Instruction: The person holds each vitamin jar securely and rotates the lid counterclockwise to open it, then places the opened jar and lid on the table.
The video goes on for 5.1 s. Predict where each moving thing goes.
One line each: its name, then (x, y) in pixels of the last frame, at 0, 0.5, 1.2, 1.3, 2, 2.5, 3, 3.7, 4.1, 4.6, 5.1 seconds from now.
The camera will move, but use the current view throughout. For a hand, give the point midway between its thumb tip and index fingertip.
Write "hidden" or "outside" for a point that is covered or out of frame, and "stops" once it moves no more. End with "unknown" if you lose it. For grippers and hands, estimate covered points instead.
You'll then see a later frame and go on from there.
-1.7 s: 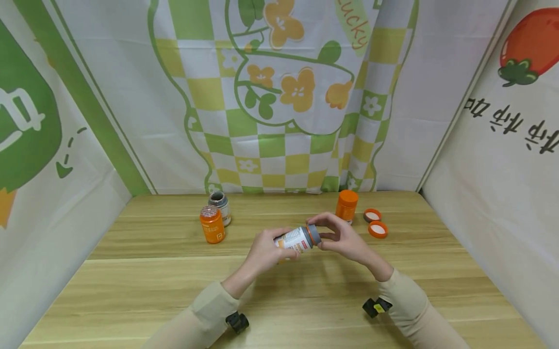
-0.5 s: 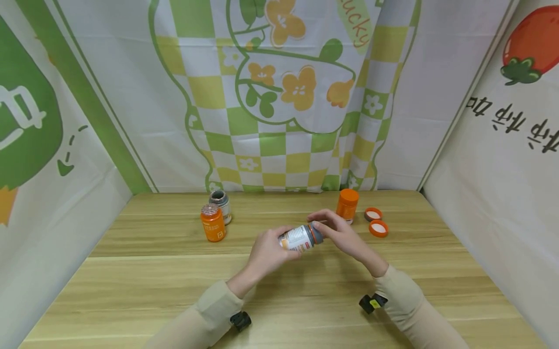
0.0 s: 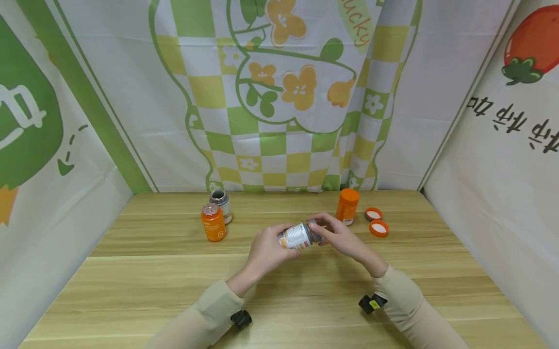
gray vitamin jar with white label: (295, 237) (294, 237) (294, 238) (294, 238) (293, 236) (287, 233) (280, 232) (269, 230) (263, 230) (252, 232) (241, 234)
gray and orange lid: (314, 231) (312, 229) (314, 230) (315, 230) (318, 224) (321, 226) (325, 226) (330, 230) (331, 233) (334, 234) (340, 234)
left hand: (291, 237) (291, 238) (291, 239) (291, 239) (287, 238) (282, 235) (276, 234) (263, 231) (257, 231) (248, 231) (239, 234)
right hand: (301, 222) (301, 225) (303, 228) (303, 228) (305, 222) (310, 224) (315, 223) (320, 227) (321, 229) (323, 230) (329, 231)

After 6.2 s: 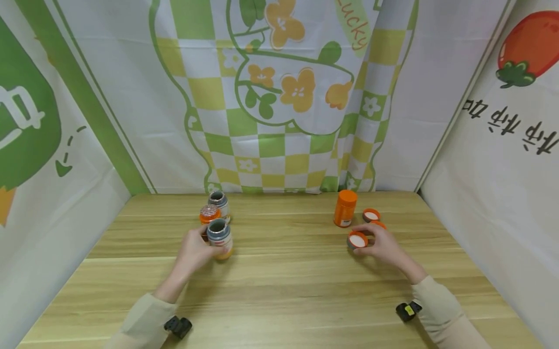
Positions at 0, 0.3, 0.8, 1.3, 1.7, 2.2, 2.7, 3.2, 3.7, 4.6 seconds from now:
gray vitamin jar with white label: (219, 238) (216, 239) (211, 241) (207, 242) stops
gray and orange lid: (357, 241) (363, 240) (372, 243) (378, 243) (381, 245) stops
left hand: (218, 237) (214, 239) (208, 240) (204, 241) (202, 241) (202, 241) (201, 240) (201, 239) (201, 241) (195, 249)
right hand: (344, 238) (349, 238) (357, 239) (363, 240) (367, 242) (369, 242) (372, 242) (375, 241) (375, 241) (385, 246)

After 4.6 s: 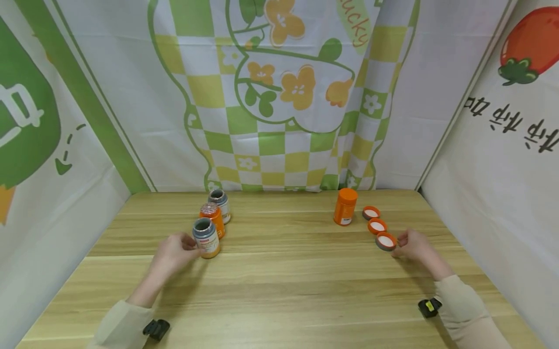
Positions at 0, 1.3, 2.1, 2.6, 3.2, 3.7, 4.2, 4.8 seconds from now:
left hand: (195, 247) (221, 254) (243, 244) (258, 233) (274, 222) (287, 217) (298, 213) (308, 210)
right hand: (386, 244) (378, 253) (361, 247) (354, 244) (350, 240) (347, 238) (343, 236) (342, 235)

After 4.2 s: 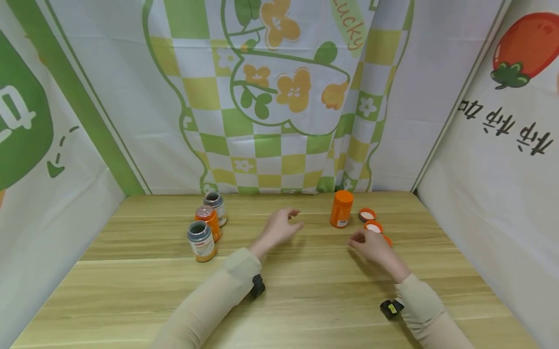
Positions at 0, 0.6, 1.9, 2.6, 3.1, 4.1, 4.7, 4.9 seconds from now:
orange vitamin jar with orange lid: (341, 209) (341, 209) (342, 209) (341, 208) (340, 209) (318, 211) (309, 212) (307, 211)
left hand: (294, 216) (305, 212) (326, 208) (332, 209) (332, 211) (310, 213) (301, 214) (299, 214)
right hand: (340, 239) (338, 238) (336, 237) (337, 237) (337, 237) (333, 236) (328, 233) (326, 233)

